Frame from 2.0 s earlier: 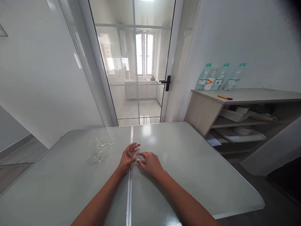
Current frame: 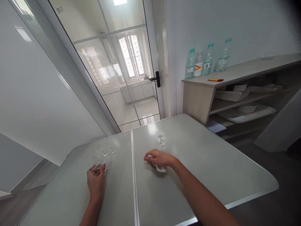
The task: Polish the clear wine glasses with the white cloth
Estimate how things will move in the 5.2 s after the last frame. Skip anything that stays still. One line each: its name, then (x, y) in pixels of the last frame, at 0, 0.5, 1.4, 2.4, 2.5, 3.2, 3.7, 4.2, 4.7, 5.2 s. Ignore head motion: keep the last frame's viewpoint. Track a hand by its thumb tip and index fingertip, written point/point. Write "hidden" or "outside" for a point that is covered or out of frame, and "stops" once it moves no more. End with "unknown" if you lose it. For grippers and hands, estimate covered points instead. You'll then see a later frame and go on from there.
white cloth: (160, 167) (144, 158) (143, 150) (141, 157) (140, 157) (141, 155) (142, 155) (144, 153) (141, 155) (140, 156)
clear wine glass: (97, 168) (117, 155) (136, 159) (137, 159) (137, 159) (139, 159) (139, 158) (139, 160) (138, 163) (137, 163)
left hand: (105, 164)/(96, 165) (123, 153)/(116, 146) (139, 162)/(135, 152) (138, 164)/(137, 154) (139, 164)/(138, 155) (142, 162)/(140, 157) (143, 163)/(140, 154) (135, 163)/(139, 168) (135, 164)/(142, 163) unknown
right hand: (148, 159)/(148, 160) (147, 147)/(149, 150) (145, 149)/(148, 150) (143, 153)/(140, 149) (142, 151)/(139, 146) (144, 148)/(139, 146) (143, 150)/(140, 149) (143, 156)/(140, 144) (146, 146)/(139, 147) (143, 150)/(137, 148)

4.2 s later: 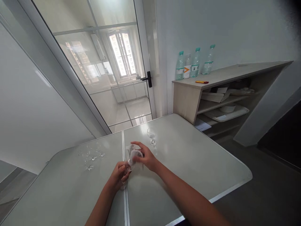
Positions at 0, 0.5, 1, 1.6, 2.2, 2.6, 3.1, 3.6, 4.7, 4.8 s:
white cloth: (135, 154) (132, 156) (131, 158) (134, 159) (135, 164) (136, 162) (128, 150) (134, 165) (138, 162) (137, 161)
left hand: (126, 166)/(130, 171) (125, 166)/(133, 165) unknown
right hand: (134, 158)/(131, 146) (137, 147)/(130, 149) (134, 151)/(128, 149) (132, 153)/(128, 157) (136, 148)/(131, 150) (135, 149)/(133, 148) (134, 156)/(130, 153) (135, 152)/(131, 153) (135, 152)/(136, 153) (137, 151)/(136, 151)

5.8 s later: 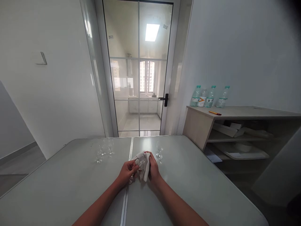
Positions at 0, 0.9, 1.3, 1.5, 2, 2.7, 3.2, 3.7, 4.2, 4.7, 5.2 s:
white cloth: (145, 165) (144, 162) (140, 163) (138, 164) (137, 174) (135, 178) (137, 178) (138, 167) (143, 165) (139, 172) (139, 175)
clear wine glass: (138, 166) (140, 167) (140, 164) (136, 162) (133, 162) (130, 162) stops
left hand: (139, 167)/(132, 171) (140, 171)/(134, 174) (140, 165)/(133, 167) (138, 164)/(131, 165) (131, 158)/(133, 154) (124, 157)/(130, 152) (125, 157)/(129, 152) (128, 158)/(131, 151) (125, 157)/(126, 150) (127, 159)/(126, 150) (130, 162)/(129, 151)

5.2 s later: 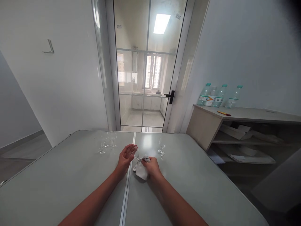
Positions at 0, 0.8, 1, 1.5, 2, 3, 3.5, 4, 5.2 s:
white cloth: (141, 169) (142, 163) (150, 160) (162, 170) (178, 167) (173, 164) (172, 161) (171, 158) (147, 157)
clear wine glass: (133, 154) (137, 157) (148, 154) (158, 153) (173, 153) (171, 148) stops
clear wine glass: (102, 147) (102, 147) (102, 147) (102, 147) (102, 147) (101, 146) (100, 146) (116, 148) (138, 160)
left hand: (133, 155)/(132, 145) (137, 161)/(137, 148) (135, 155)/(136, 147) (115, 144)/(115, 147) (81, 149)/(80, 151) (108, 146)/(98, 141) (106, 145)/(98, 141) (122, 147)/(117, 142) (135, 163)/(137, 154)
right hand: (141, 160)/(143, 162) (142, 164)/(141, 166) (148, 159)/(147, 160) (158, 159)/(157, 157) (173, 159)/(173, 157) (171, 156)/(171, 153) (170, 153)/(172, 150) (171, 153)/(173, 151) (150, 152)/(150, 152)

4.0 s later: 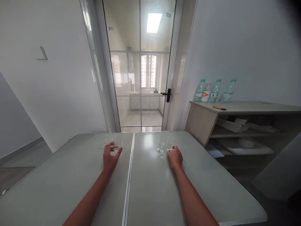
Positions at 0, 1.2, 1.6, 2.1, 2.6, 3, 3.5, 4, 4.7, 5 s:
white cloth: (171, 156) (146, 157) (142, 161) (142, 161) (145, 159) (145, 160) (144, 162) (144, 162) (145, 159) (146, 158)
clear wine glass: (114, 149) (137, 160) (137, 161) (137, 162) (137, 160) (137, 161) (136, 164) (136, 165) (137, 162) (140, 161)
clear wine glass: (106, 141) (106, 141) (106, 141) (106, 141) (106, 141) (106, 141) (106, 142) (106, 147) (104, 155) (104, 156)
clear wine glass: (112, 142) (112, 142) (112, 142) (112, 142) (112, 142) (112, 142) (113, 141) (113, 147) (112, 154) (112, 156)
left hand: (121, 149)/(116, 143) (135, 163)/(137, 154) (134, 163)/(139, 157) (135, 165)/(139, 157) (135, 162)/(135, 153) (113, 150)/(108, 147) (116, 147)/(111, 145) (115, 155)/(111, 152) (111, 167)/(109, 161) (139, 165)/(140, 153)
right hand: (170, 151)/(172, 149) (149, 151)/(149, 152) (144, 167)/(143, 158) (142, 165)/(143, 159) (141, 162)/(145, 158) (142, 160)/(147, 156) (140, 164)/(144, 159) (141, 163)/(144, 158) (142, 161)/(145, 156) (143, 158)/(147, 154)

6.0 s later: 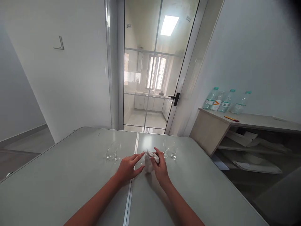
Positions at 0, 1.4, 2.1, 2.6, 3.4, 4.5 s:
white cloth: (150, 161) (149, 168) (146, 172) (151, 162) (159, 156) (148, 160)
clear wine glass: (142, 162) (142, 170) (140, 178) (144, 165) (144, 163) (142, 161)
left hand: (142, 165)/(145, 153) (145, 169)/(148, 167) (143, 165)/(144, 180) (144, 172)/(145, 159) (145, 165)/(144, 157) (142, 164)/(140, 161)
right hand: (152, 157)/(153, 149) (151, 165)/(148, 160) (150, 173)/(147, 161) (150, 160)/(150, 156) (162, 154)/(162, 150) (152, 167)/(148, 161)

